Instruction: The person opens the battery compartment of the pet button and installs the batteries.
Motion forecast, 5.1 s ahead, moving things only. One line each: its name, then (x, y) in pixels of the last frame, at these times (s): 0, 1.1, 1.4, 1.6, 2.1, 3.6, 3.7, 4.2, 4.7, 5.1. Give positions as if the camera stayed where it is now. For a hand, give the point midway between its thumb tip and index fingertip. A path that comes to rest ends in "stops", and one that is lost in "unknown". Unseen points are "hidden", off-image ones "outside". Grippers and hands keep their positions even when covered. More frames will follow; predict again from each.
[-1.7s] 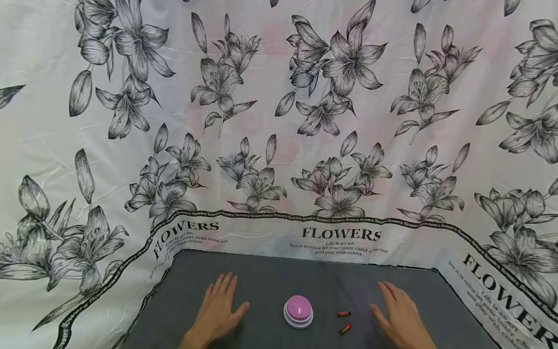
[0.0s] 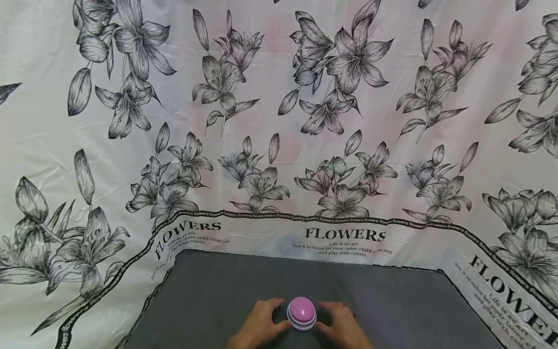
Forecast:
pink and white pet button: (302, 313) (301, 310) (299, 301) (297, 294) (296, 286) (297, 311) (297, 314) (297, 319) stops
left hand: (292, 310) (297, 308) (294, 297) (291, 289) (286, 279) (289, 306) (289, 309) (289, 316) stops
right hand: (318, 312) (313, 309) (312, 301) (311, 298) (313, 288) (315, 314) (316, 316) (316, 322) (315, 314) (303, 308)

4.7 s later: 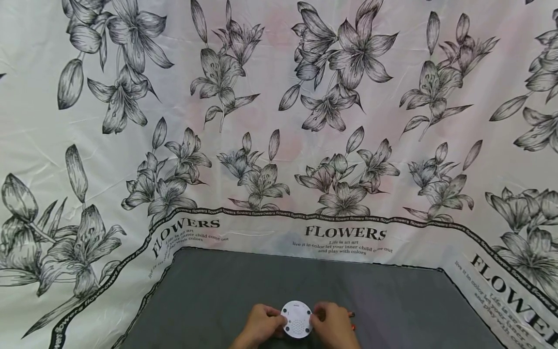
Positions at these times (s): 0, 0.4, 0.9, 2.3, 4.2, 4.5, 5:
right hand: (315, 314) (303, 308) (298, 308) (305, 297) unknown

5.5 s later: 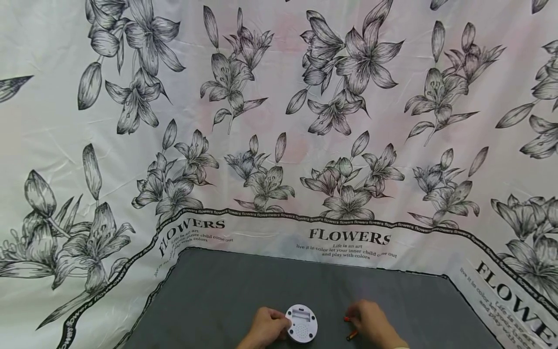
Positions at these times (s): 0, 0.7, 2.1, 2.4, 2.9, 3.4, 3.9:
orange and black battery: (350, 319) (336, 303) (306, 314) (304, 314) stops
right hand: (354, 317) (337, 306) (313, 314) (310, 314) (307, 314) (311, 310) (313, 308)

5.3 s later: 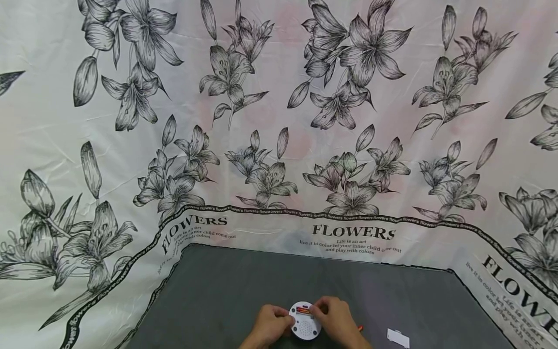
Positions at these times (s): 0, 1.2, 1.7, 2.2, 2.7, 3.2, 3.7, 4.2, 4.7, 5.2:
orange and black battery: (359, 329) (359, 329) (359, 329) (357, 329) (356, 330) (355, 330) (346, 320) (333, 305) (321, 301) (312, 299)
right hand: (315, 306) (336, 299) (350, 310) (357, 323) (359, 330) (356, 328) (348, 319) (336, 308) (324, 302) (315, 301)

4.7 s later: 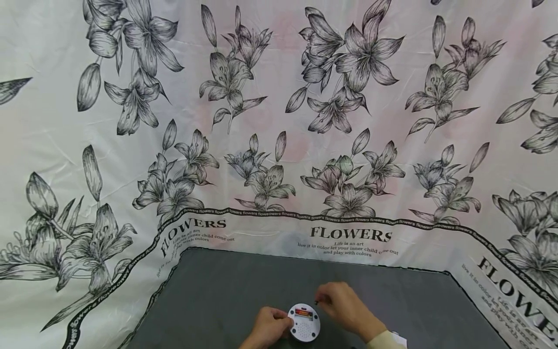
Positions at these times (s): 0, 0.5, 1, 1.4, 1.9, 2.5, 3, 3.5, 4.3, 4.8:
orange and black battery: (319, 302) (310, 299) (303, 304) (300, 309) (298, 313) (302, 315) stops
right hand: (321, 303) (313, 302) (306, 306) (302, 309) (302, 313) (308, 308) (307, 311) (307, 315) (319, 309) (349, 308)

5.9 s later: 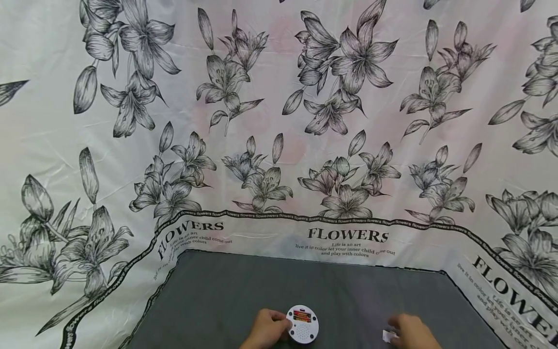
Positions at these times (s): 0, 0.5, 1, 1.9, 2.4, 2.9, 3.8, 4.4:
white battery cover: (391, 337) (384, 332) (376, 327) (333, 302) (312, 302) (302, 309) (300, 313) (300, 314)

